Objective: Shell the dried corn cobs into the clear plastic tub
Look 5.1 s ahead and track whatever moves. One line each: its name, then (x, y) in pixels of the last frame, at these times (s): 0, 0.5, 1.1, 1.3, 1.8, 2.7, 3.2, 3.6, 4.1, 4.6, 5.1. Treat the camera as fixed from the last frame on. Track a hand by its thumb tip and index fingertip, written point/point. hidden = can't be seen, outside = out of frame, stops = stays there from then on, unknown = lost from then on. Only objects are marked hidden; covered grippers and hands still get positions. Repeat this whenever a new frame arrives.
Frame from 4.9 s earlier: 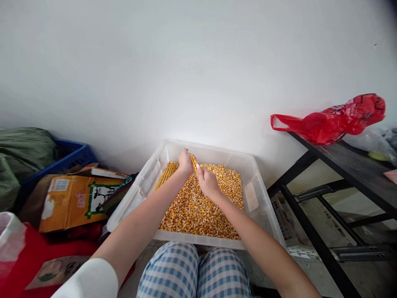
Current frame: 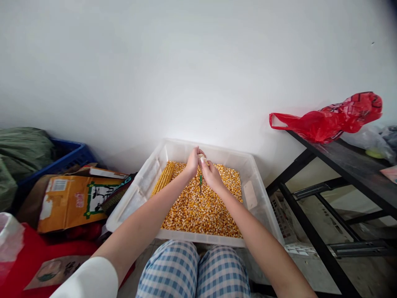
partly shelled corn cob: (202, 164) (203, 170) (203, 171) (201, 170) (204, 172) (203, 171) (200, 168) (199, 168) stops
left hand: (197, 147)/(203, 156) (197, 148)/(202, 160) (200, 149)/(203, 160) (196, 145)/(201, 158) (204, 147)/(204, 162) (204, 146)/(204, 163) (200, 144)/(202, 161) (199, 146)/(199, 161) (196, 145)/(197, 160) stops
right hand: (202, 161)/(201, 168) (208, 160)/(201, 172) (208, 159)/(198, 168) (203, 161)/(194, 171) (201, 166)/(201, 176) (199, 176)/(200, 181) (195, 183)/(197, 176) (191, 173)/(194, 173) (192, 185)/(194, 176) (195, 186)/(195, 176) (194, 184)/(195, 179)

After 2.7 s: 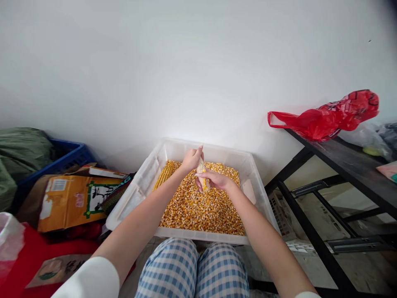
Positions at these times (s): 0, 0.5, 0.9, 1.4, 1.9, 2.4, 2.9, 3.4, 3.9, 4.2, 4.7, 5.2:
partly shelled corn cob: (202, 170) (199, 166) (198, 166) (196, 168) (197, 169) (196, 168) (195, 168) (193, 167) (194, 166) (196, 167) (199, 164) (196, 157)
left hand: (202, 145)/(203, 162) (199, 143)/(200, 160) (198, 145)/(198, 160) (195, 144)/(196, 159) (196, 147)/(196, 160) (193, 146)/(195, 158) (190, 147)/(192, 158) (188, 148)/(190, 157) (189, 146)/(192, 157) (192, 144)/(195, 158) (191, 139)/(196, 155) (185, 137)/(193, 145)
right hand: (198, 174)/(199, 180) (194, 181)/(196, 175) (190, 171)/(193, 172) (191, 183)/(193, 175) (194, 185)/(194, 175) (193, 182)/(194, 178) (197, 177)/(193, 174) (196, 169)/(195, 173) (198, 170)/(193, 172) (195, 168)/(197, 165) (206, 162)/(207, 160) (208, 158)/(201, 162)

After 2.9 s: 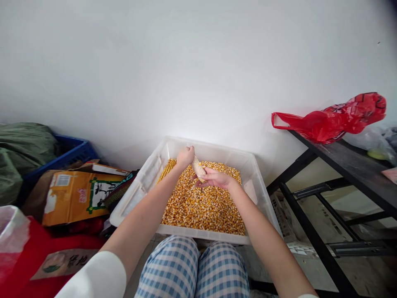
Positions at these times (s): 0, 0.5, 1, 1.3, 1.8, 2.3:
partly shelled corn cob: (197, 166) (196, 165) (197, 165) (198, 166) (201, 163) (199, 156)
left hand: (193, 146)/(195, 156) (190, 147)/(193, 156) (192, 145)/(195, 156) (195, 143)/(198, 157) (194, 138)/(199, 154) (189, 135)/(196, 144)
right hand: (200, 176)/(196, 172) (199, 168)/(197, 172) (201, 169)/(196, 170) (198, 167)/(199, 164) (209, 161)/(209, 159) (211, 158)/(204, 161)

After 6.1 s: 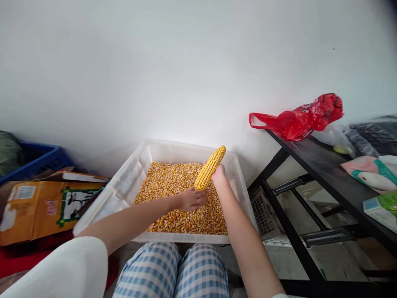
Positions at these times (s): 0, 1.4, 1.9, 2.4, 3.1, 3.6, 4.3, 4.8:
whole yellow corn cob: (210, 168) (218, 165) (221, 163) (223, 163) (202, 173) (193, 168) (178, 160) (179, 160)
left hand: (202, 202)/(208, 195) (180, 181)/(188, 179) (208, 222)/(217, 228) (213, 184)/(219, 181) (208, 170)/(207, 167) unknown
right hand: (216, 159)/(212, 158) (223, 160)/(221, 157) (227, 159)/(224, 154) (230, 158)/(226, 153) (206, 163)/(205, 162) (197, 160)/(198, 163) (192, 161)/(198, 147) (188, 157)/(194, 155)

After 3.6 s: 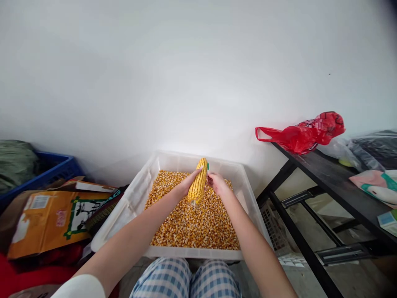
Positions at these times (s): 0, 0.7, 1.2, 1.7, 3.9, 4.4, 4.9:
whole yellow corn cob: (201, 179) (186, 171) (188, 171) (186, 171) hidden (193, 173) (191, 172)
right hand: (206, 171)/(208, 174) (204, 173)/(208, 159) (201, 168)/(206, 167) (201, 171)/(202, 172) (208, 168)/(206, 174) (215, 165)/(212, 171) (207, 171)/(206, 175)

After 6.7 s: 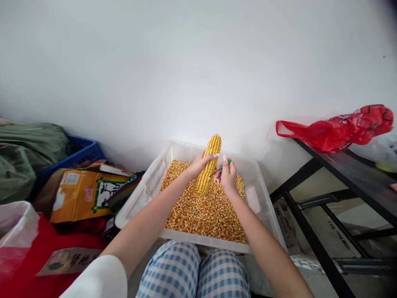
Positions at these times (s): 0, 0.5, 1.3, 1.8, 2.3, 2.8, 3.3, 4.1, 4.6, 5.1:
whole yellow corn cob: (208, 166) (202, 160) (201, 161) (202, 161) (205, 161) (201, 159) (200, 160) (203, 161) (205, 162) (200, 159)
left hand: (216, 154)/(216, 157) (204, 145)/(210, 157) (204, 146)/(209, 157) (208, 149)/(210, 156) (214, 153)/(212, 152) (204, 146)/(208, 155) (203, 145)/(208, 157) (208, 148)/(209, 154) (214, 153)/(211, 151) (205, 146)/(207, 154)
right hand: (226, 159)/(223, 166) (222, 166)/(219, 169) (219, 167)/(217, 170) (221, 165)/(218, 169) (224, 159)/(221, 166) (228, 162)/(223, 166) (221, 165)/(218, 168) (222, 161)/(218, 167) stops

